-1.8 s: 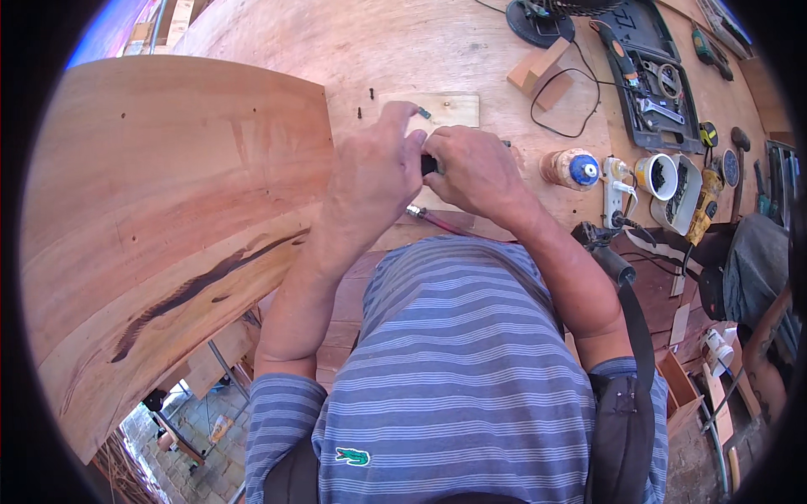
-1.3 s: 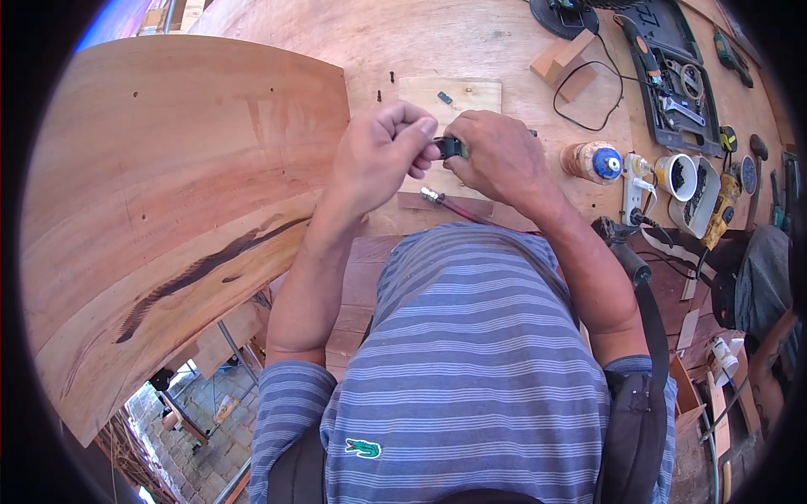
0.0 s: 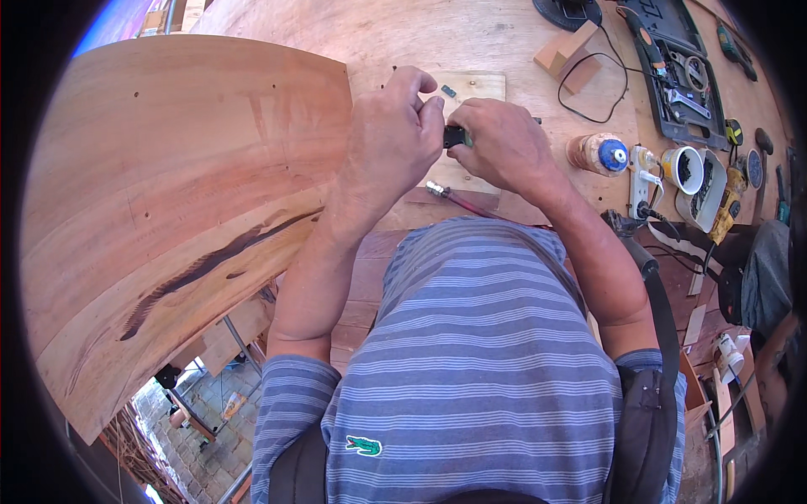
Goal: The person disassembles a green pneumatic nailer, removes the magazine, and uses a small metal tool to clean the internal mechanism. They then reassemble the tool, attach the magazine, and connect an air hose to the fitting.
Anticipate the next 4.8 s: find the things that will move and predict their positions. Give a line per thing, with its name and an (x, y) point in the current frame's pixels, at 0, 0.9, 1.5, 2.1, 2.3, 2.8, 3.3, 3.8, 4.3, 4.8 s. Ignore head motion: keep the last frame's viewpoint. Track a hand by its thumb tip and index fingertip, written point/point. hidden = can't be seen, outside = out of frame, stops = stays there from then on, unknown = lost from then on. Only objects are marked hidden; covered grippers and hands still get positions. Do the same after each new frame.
silver hex key: hidden hidden (433, 160) hidden hidden hidden hidden (411, 153) stops
left hand: (436, 100)/(426, 90) (433, 94)/(412, 121) (426, 155)/(418, 165) (447, 128)/(451, 119) (448, 126)/(441, 125) (451, 125)/(440, 123) (447, 125)/(441, 118) (409, 123)/(405, 125) (424, 122)/(416, 124) (449, 127)/(451, 119)

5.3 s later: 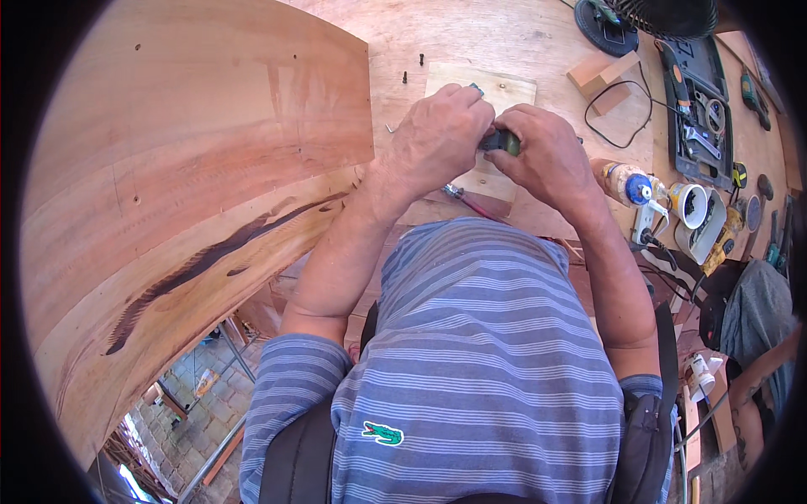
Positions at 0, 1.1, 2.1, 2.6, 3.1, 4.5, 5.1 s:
silver hex key: hidden hidden (447, 158) (426, 155) (434, 148) (486, 135) hidden
left hand: (483, 128)/(478, 127) (480, 150)/(487, 137) (439, 157)/(437, 154) (415, 163)/(418, 155) (399, 140)/(413, 139) (459, 129)/(474, 122) (478, 147)/(482, 152)

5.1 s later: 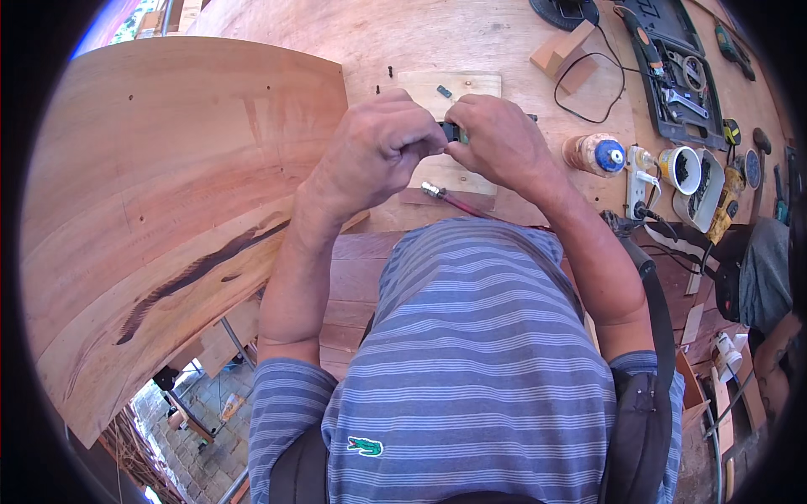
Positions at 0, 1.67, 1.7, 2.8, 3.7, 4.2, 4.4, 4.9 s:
silver hex key: hidden hidden hidden hidden (433, 150) (443, 144) (411, 91) (427, 141)
left hand: (429, 142)/(432, 144) (446, 124)/(424, 147) (446, 124)/(427, 148) (441, 121)/(438, 112) (433, 166)/(436, 142) (437, 147)/(447, 137) (416, 117)/(420, 108) (427, 147)/(425, 145)

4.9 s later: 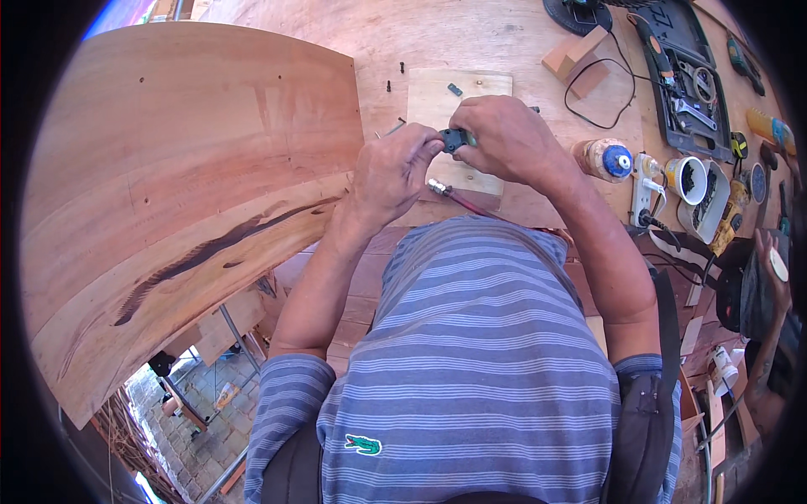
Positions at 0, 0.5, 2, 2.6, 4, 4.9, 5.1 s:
green pneumatic nailer: (460, 139) (458, 138) (459, 141) (460, 141) (459, 146) (481, 142) (479, 144)
silver hex key: (436, 137) hidden hidden hidden hidden (452, 185) (452, 173)
left hand: (436, 143)/(434, 141) (442, 139)/(442, 137) (446, 161)/(445, 149) (443, 157)/(443, 153) (456, 166)/(453, 163) (446, 204)/(459, 150) (466, 191)/(451, 163)
right hand: (464, 146)/(468, 133) (462, 145)/(468, 136) (464, 149)/(466, 138) (460, 153)/(466, 140) (465, 158)/(469, 144) (490, 160)/(465, 126) (485, 161)/(462, 126)

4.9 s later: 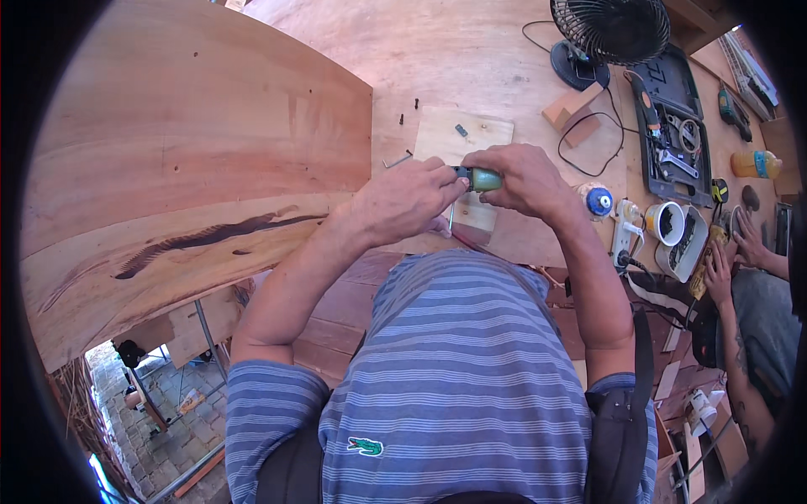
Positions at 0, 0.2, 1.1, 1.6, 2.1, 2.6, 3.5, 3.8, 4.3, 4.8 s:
silver hex key: (451, 214) (452, 203) (455, 151) (439, 179) (451, 184) (448, 186) (442, 189) (438, 182) (433, 171) (445, 185)
left hand: (444, 230)/(461, 183) (463, 220)/(452, 194) (462, 152)/(450, 157) (434, 180)/(421, 171) (467, 224)/(467, 204) (493, 184)/(475, 179) (449, 221)/(431, 219) (479, 198)/(459, 193) (431, 143)/(430, 146) (460, 216)/(430, 216)
right hand: (487, 196)/(468, 162) (482, 196)/(466, 163) (502, 209)/(492, 173) (500, 202)/(495, 169) (498, 198)/(493, 167) (494, 200)/(490, 177) (495, 196)/(489, 166) (489, 197)/(485, 174) (491, 201)/(486, 174) (494, 195)/(491, 165)

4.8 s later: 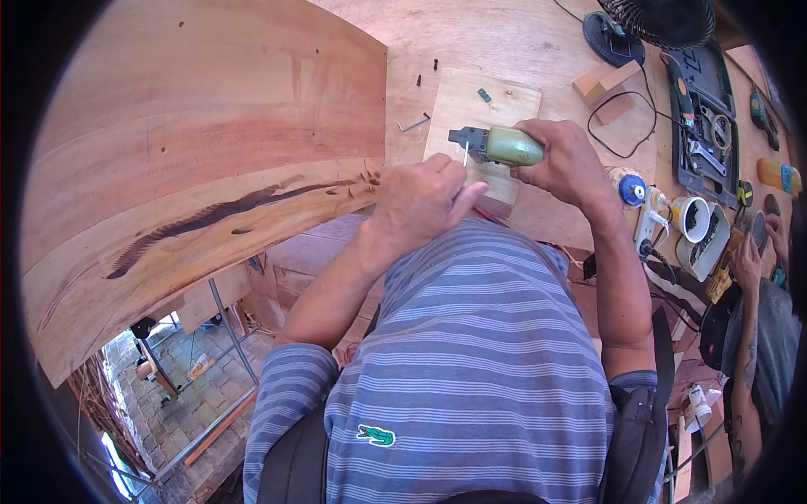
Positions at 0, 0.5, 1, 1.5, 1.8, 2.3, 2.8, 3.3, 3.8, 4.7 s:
green pneumatic nailer: (504, 145) (508, 143) (503, 155) (508, 148) (506, 146) (533, 154) (511, 149) (512, 147) (503, 152) (498, 149)
silver hex key: (467, 155) (475, 149) (465, 147) (456, 146) (465, 149) (461, 124) (456, 104) (458, 152) hidden hidden
left hand: (482, 190)/(449, 188) (489, 199)/(478, 179) (484, 108)/(476, 106) (448, 148)/(444, 133) (480, 185)/(484, 155) (507, 157)/(503, 147) (472, 109)/(467, 104) (451, 167)/(448, 159) (466, 158)/(463, 152) (451, 152)/(452, 144)

